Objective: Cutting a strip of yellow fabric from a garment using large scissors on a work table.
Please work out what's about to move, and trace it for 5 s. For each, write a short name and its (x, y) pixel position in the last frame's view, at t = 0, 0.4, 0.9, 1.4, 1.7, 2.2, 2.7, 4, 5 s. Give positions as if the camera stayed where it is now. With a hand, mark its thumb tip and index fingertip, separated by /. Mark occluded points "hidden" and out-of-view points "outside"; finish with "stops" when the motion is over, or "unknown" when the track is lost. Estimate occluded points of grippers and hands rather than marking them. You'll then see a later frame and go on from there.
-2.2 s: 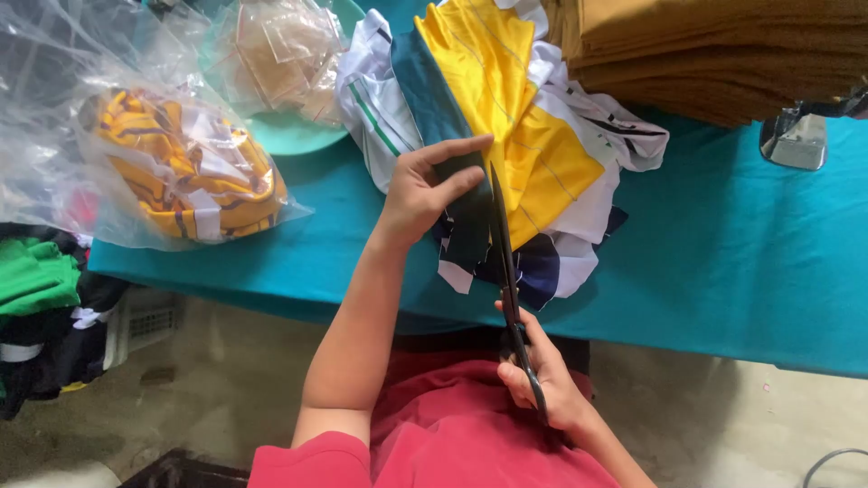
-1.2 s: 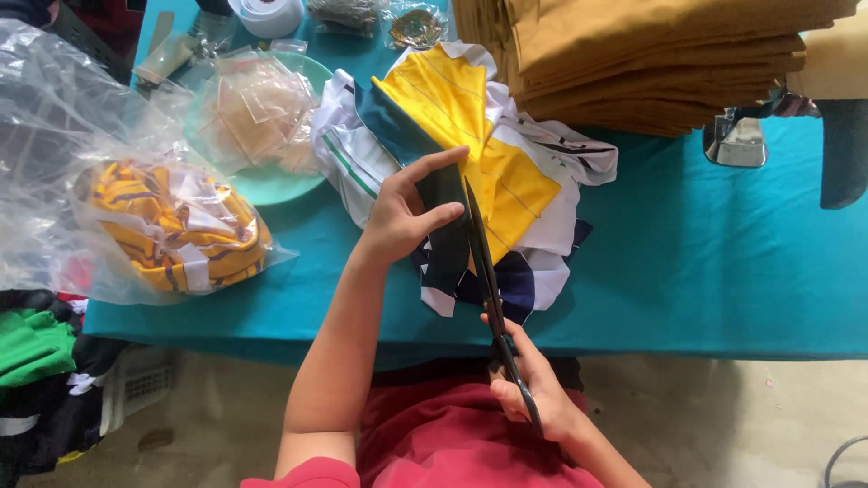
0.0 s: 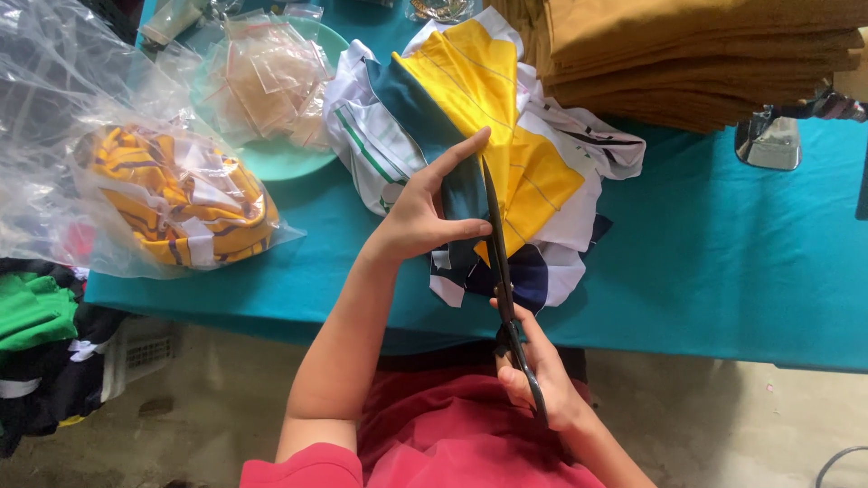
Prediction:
large black scissors: (505, 291) (507, 295) (504, 293) (502, 296) (501, 297) (500, 299) (504, 317) (540, 307) (526, 298)
yellow fabric piece with dark teal band: (483, 136) (486, 135) (485, 138) (483, 137) (480, 136) (480, 137) (485, 148) (503, 145) (496, 138)
left hand: (492, 227)/(487, 136) (492, 228)/(486, 137) (492, 234)/(484, 141) (472, 191)/(478, 160) (481, 209)/(477, 153) (476, 209)/(474, 148) (470, 211)/(478, 174) (501, 189)/(525, 169) (497, 200)/(500, 156)
right hand: (498, 372)/(490, 303) (499, 375)/(492, 304) (490, 371)/(492, 307) (492, 373)/(492, 309) (495, 378)/(489, 309) (498, 383)/(489, 311) (505, 399)/(493, 322) (532, 386)/(524, 317) (523, 378)/(509, 306)

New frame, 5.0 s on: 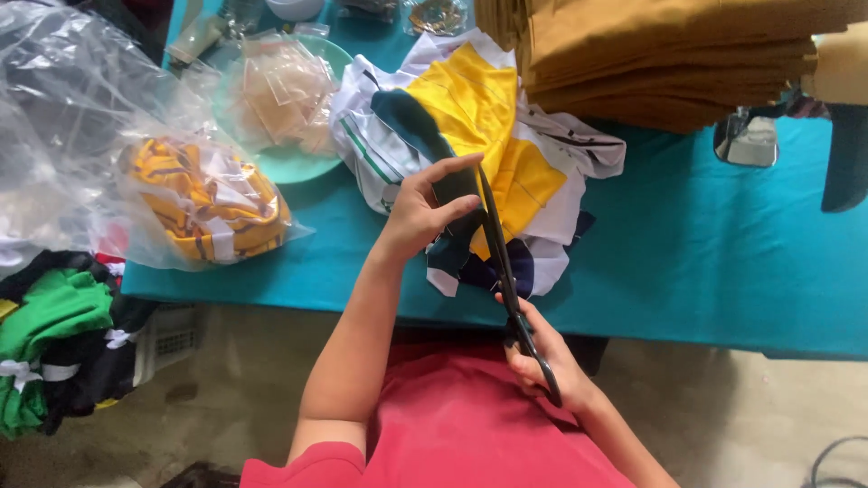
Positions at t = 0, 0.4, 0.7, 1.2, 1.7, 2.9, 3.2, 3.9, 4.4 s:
large black scissors: (510, 287) (503, 284) (508, 289) (506, 295) (511, 299) (523, 290) (543, 286) (516, 284) (512, 290)
left hand: (479, 199)/(482, 159) (475, 200)/(474, 156) (486, 217)/(480, 160) (487, 227)/(480, 167) (491, 232)/(487, 172) (504, 230)/(486, 162) (521, 220)/(502, 151) (497, 208)/(493, 146) (499, 224)/(488, 149)
right hand: (505, 359)/(496, 295) (504, 355)/(491, 293) (503, 359)/(496, 299) (512, 367)/(495, 306) (512, 373)/(499, 309) (540, 370)/(512, 308) (565, 364)/(532, 301) (521, 362)/(502, 298) (511, 371)/(497, 302)

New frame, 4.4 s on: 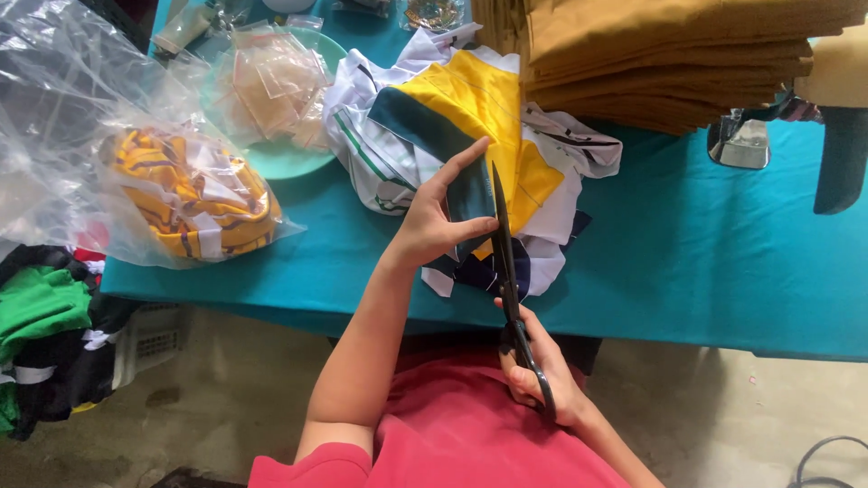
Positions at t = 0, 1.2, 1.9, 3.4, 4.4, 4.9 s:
left hand: (498, 221)/(488, 145) (491, 228)/(477, 149) (493, 232)/(478, 151) (493, 234)/(472, 147) (495, 246)/(473, 153) (493, 242)/(472, 150)
right hand: (510, 371)/(494, 302) (509, 365)/(493, 299) (498, 361)/(494, 305) (503, 360)/(489, 304) (492, 350)/(490, 306) (488, 346)/(487, 307)

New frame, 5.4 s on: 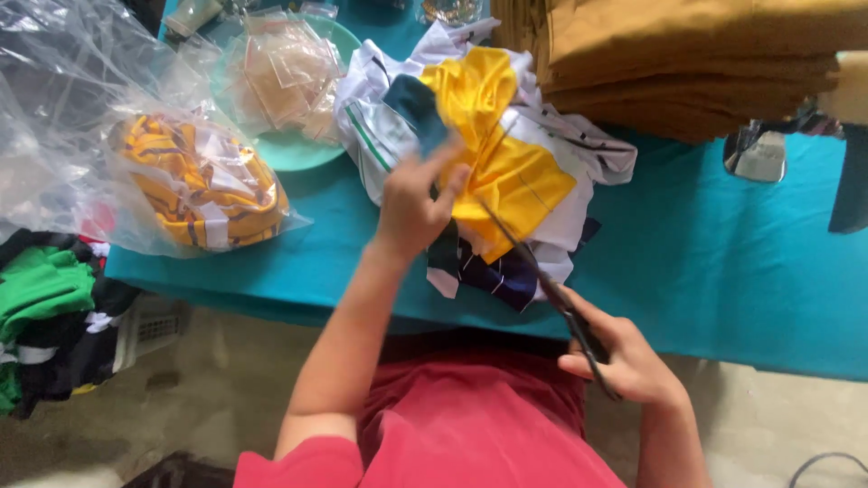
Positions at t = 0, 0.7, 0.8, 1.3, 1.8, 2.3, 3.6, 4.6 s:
large black scissors: (556, 296) (539, 133) (548, 128) (600, 209) (694, 52) (664, 117) (539, 296) (539, 302)
yellow fabric piece with dark teal band: (486, 149) (485, 207) (486, 209) (524, 245) (535, 68) (514, 150) (509, 159) (510, 160)
left hand: (464, 173)/(462, 143) (452, 200)/(484, 188) (424, 201)/(455, 200) (434, 214)/(435, 212) (421, 4)/(426, 13) (451, 152)/(467, 133) (467, 170)/(480, 148) (470, 187)/(481, 165)
right hand: (556, 358)/(549, 284) (543, 213)/(561, 137) (558, 213)/(568, 135) (626, 265)/(609, 205) (695, 123)/(698, 34) (632, 199)/(678, 134) (557, 372)/(545, 311) (556, 374)/(543, 318)

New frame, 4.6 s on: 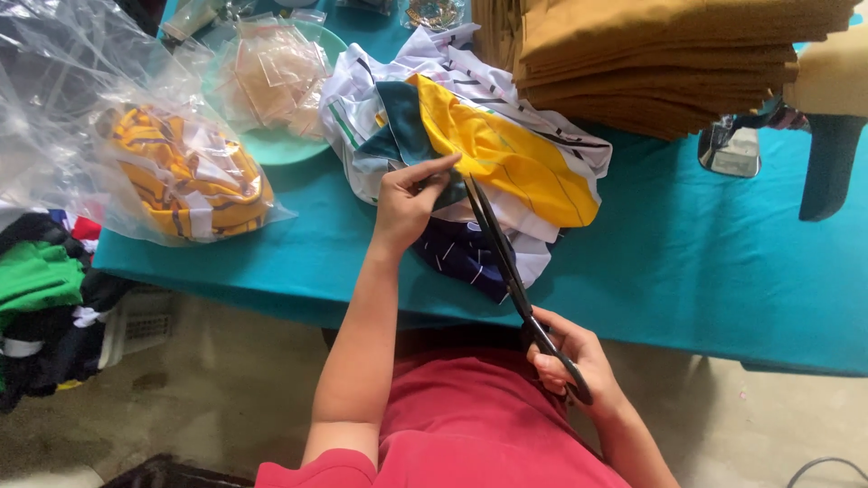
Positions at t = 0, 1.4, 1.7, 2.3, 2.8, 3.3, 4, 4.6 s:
large black scissors: (518, 291) (505, 293) (499, 286) stops
yellow fabric piece with dark teal band: (486, 149) (485, 151) (481, 153) (484, 170) stops
left hand: (448, 176)/(457, 154) (463, 172)/(464, 127) (466, 185)/(450, 114) (480, 219)/(461, 131) (460, 196)/(465, 160) (472, 207)/(464, 149) (478, 220)/(462, 145) (476, 225)/(461, 147)
right hand: (534, 361)/(523, 308) (514, 364)/(510, 308) (509, 359)/(505, 302) (499, 353)/(503, 297) (495, 355)/(494, 303) (495, 352)/(494, 301) (490, 353)/(500, 294) (483, 353)/(496, 296)

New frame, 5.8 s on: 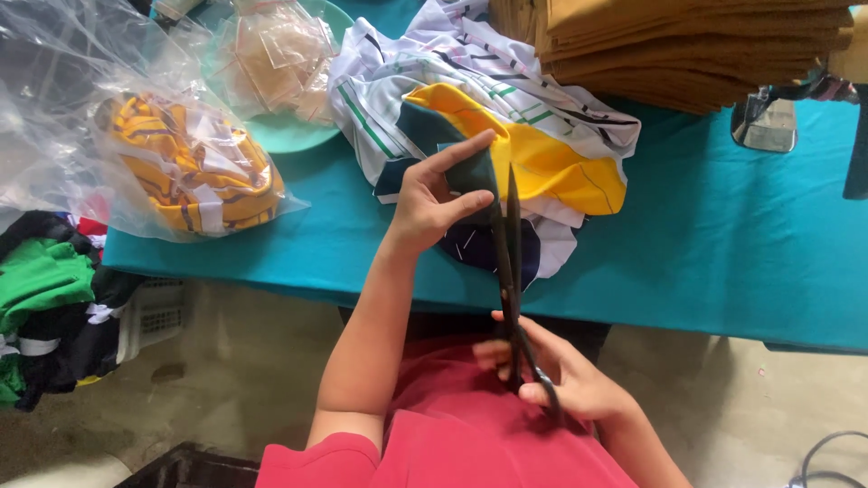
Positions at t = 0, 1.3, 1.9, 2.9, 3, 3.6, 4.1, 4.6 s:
left hand: (491, 196)/(489, 138) (504, 224)/(480, 129) (503, 241)/(481, 132) (498, 251)/(480, 138) (497, 252)/(479, 139) (488, 213)/(481, 142) (498, 221)/(488, 140) (498, 228)/(474, 129)
right hand: (523, 389)/(493, 315) (528, 370)/(497, 303) (514, 362)/(499, 294) (509, 366)/(497, 310) (510, 365)/(498, 310) (508, 363)/(499, 312) (508, 363)/(498, 312) (507, 359)/(493, 305)

